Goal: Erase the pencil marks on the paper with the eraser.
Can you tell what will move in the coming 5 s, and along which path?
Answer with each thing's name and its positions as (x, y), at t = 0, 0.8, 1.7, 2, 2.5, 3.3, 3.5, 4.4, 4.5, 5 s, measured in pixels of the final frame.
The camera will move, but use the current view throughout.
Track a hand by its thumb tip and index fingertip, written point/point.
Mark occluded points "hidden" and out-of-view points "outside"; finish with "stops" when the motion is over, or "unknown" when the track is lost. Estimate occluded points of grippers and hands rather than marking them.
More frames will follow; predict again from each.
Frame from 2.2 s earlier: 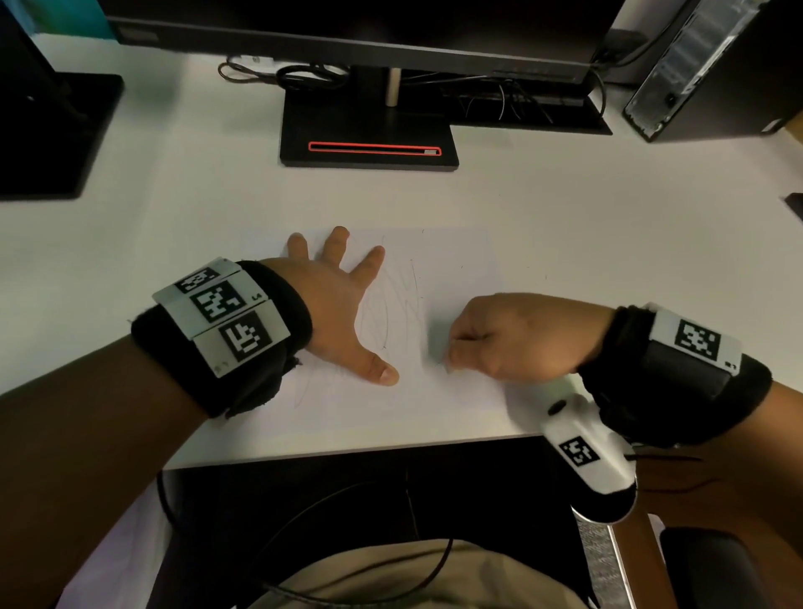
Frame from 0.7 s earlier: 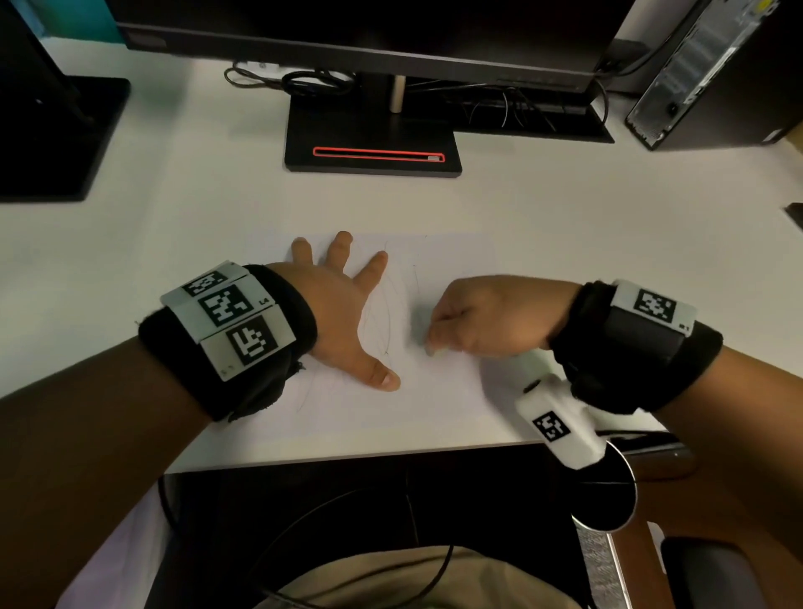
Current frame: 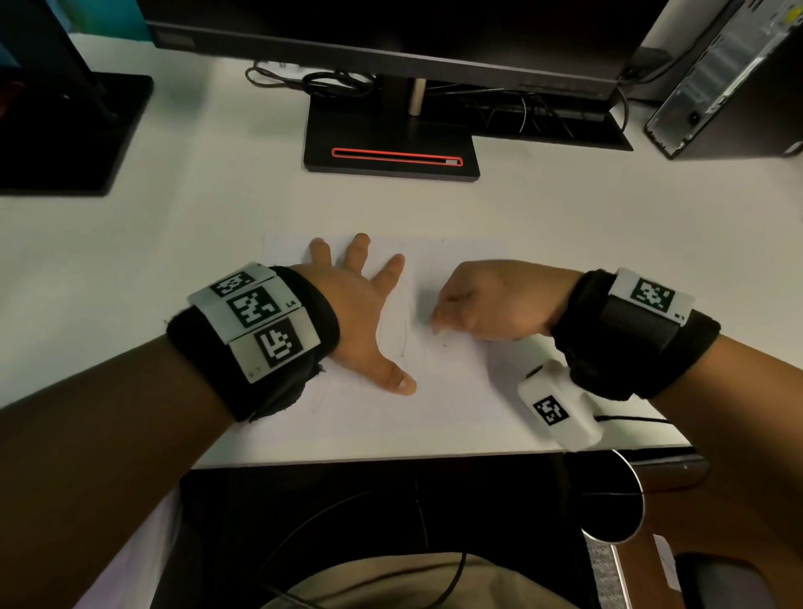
small white eraser: (435, 330) (422, 318) (432, 297) (437, 281) (434, 284) (438, 318) (440, 326) (518, 300) (437, 358) (415, 333)
left hand: (413, 388)/(396, 257) (412, 389)/(396, 256) (413, 389)/(397, 256) (414, 389)/(397, 257) (412, 389)/(396, 256) (411, 393)/(397, 258) (410, 392)/(396, 258) (368, 427)/(403, 273) (370, 430)/(405, 273) (370, 436)/(400, 259)
right hand: (432, 314)/(473, 319) (420, 305)/(459, 306) (427, 290)/(462, 290) (429, 274)/(463, 280) (430, 275)/(463, 280) (432, 304)/(470, 303) (436, 308)/(475, 306) (511, 303)/(498, 328) (443, 348)/(403, 385) (419, 319)/(402, 360)

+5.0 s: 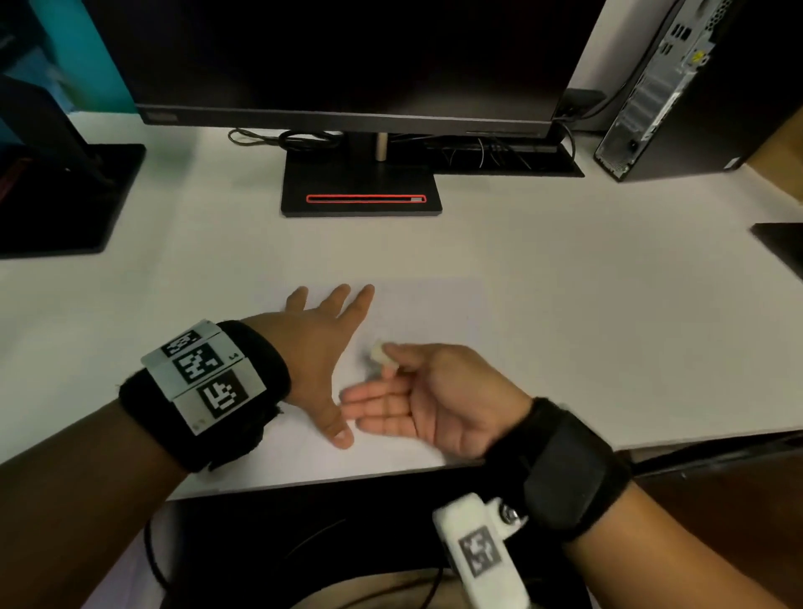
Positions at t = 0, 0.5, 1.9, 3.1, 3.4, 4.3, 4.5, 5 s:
small white eraser: (381, 355) (404, 306) (407, 328) (401, 306) (399, 302) (379, 299) stops
left hand: (344, 455)/(368, 290) (345, 451)/(361, 289) (342, 449)/(351, 302) stops
right hand: (385, 343)/(370, 381) (406, 298)/(393, 325) (410, 325)/(434, 334) (402, 311)/(426, 316) (401, 306)/(422, 312) (385, 297)/(402, 302) (384, 290)/(400, 297) (379, 298)/(397, 304)

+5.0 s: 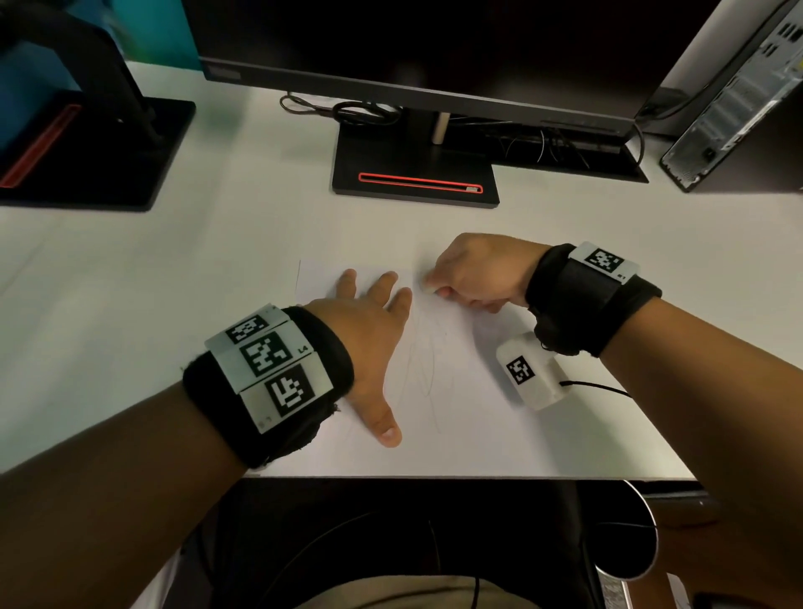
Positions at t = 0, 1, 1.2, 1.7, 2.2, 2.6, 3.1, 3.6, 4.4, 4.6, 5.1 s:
small white eraser: (428, 288) (436, 306) (440, 310) (445, 333) (450, 353) (449, 376) (458, 394) (454, 419) (442, 410) (433, 413) (422, 414)
right hand: (431, 291)/(452, 300) (434, 301)/(463, 309) (436, 308)/(465, 315) (441, 331)/(473, 336) (443, 344)/(480, 351) (442, 367)/(487, 376) (449, 384)/(494, 398) (443, 408)/(493, 418) (434, 398)/(477, 414) (427, 397)/(470, 413) (418, 393)/(462, 408)

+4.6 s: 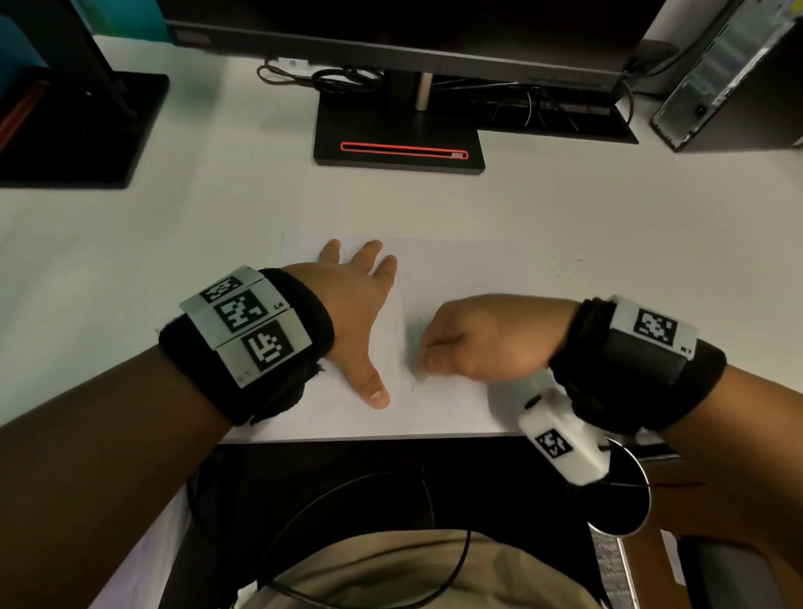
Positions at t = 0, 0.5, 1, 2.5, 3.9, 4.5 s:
small white eraser: (420, 375) (409, 377) (410, 361) (404, 325) (400, 288) (411, 265)
left hand: (379, 407)/(387, 258) (378, 409)/(386, 258) (379, 410)/(387, 259) (380, 406)/(387, 260) (385, 401)/(359, 252) (376, 389)/(361, 254)
right hand: (413, 360)/(456, 373) (404, 357)/(448, 369) (406, 340)/(450, 354) (402, 311)/(441, 323) (401, 277)/(433, 287) (411, 259)/(434, 269)

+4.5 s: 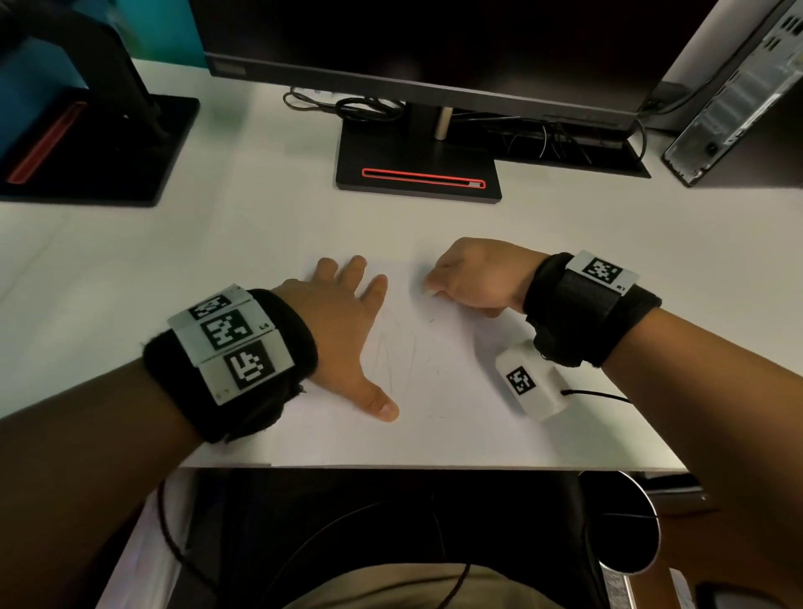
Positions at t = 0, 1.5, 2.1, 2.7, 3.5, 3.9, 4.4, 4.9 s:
small white eraser: (429, 291) (419, 273) (400, 277) (402, 292) (405, 319) (409, 323) (423, 333) (428, 332)
left hand: (394, 416)/(380, 278) (372, 415)/(368, 270) stops
right hand: (430, 285)/(452, 296) (417, 275)/(435, 286) (402, 274)/(419, 285) (404, 286)/(424, 296) (405, 311)/(431, 316) (405, 316)/(439, 321) (413, 324)/(452, 329) (422, 326)/(458, 327)

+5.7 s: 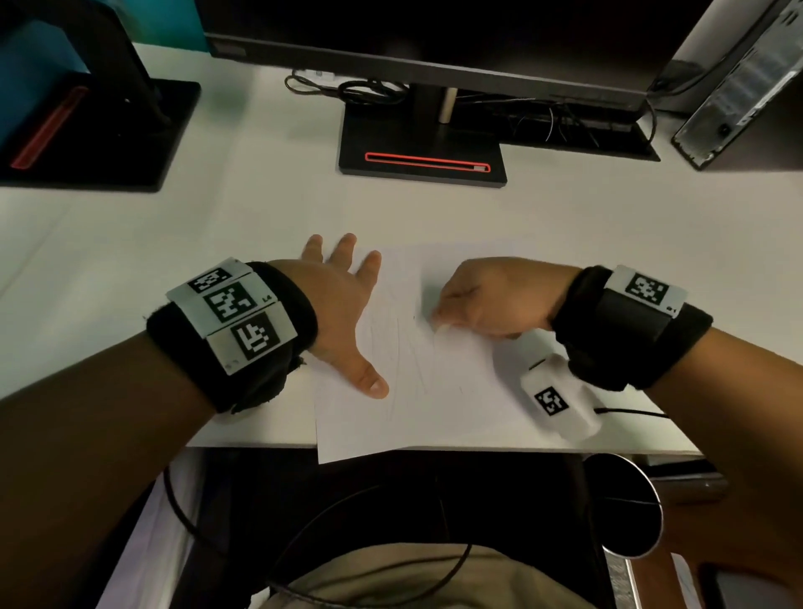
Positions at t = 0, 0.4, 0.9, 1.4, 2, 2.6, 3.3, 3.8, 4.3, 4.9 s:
small white eraser: (438, 328) (428, 370) (436, 374) (437, 390) (423, 393) (422, 382) (414, 365) (410, 340) (409, 315) (440, 260)
right hand: (431, 316)/(470, 323) (422, 345)/(467, 353) (425, 358)/(472, 363) (428, 377)/(476, 383) (419, 376)/(468, 380) (414, 368)/(461, 376) (404, 343)/(449, 356) (403, 319)/(442, 333) (401, 305)/(439, 313) (444, 255)/(471, 275)

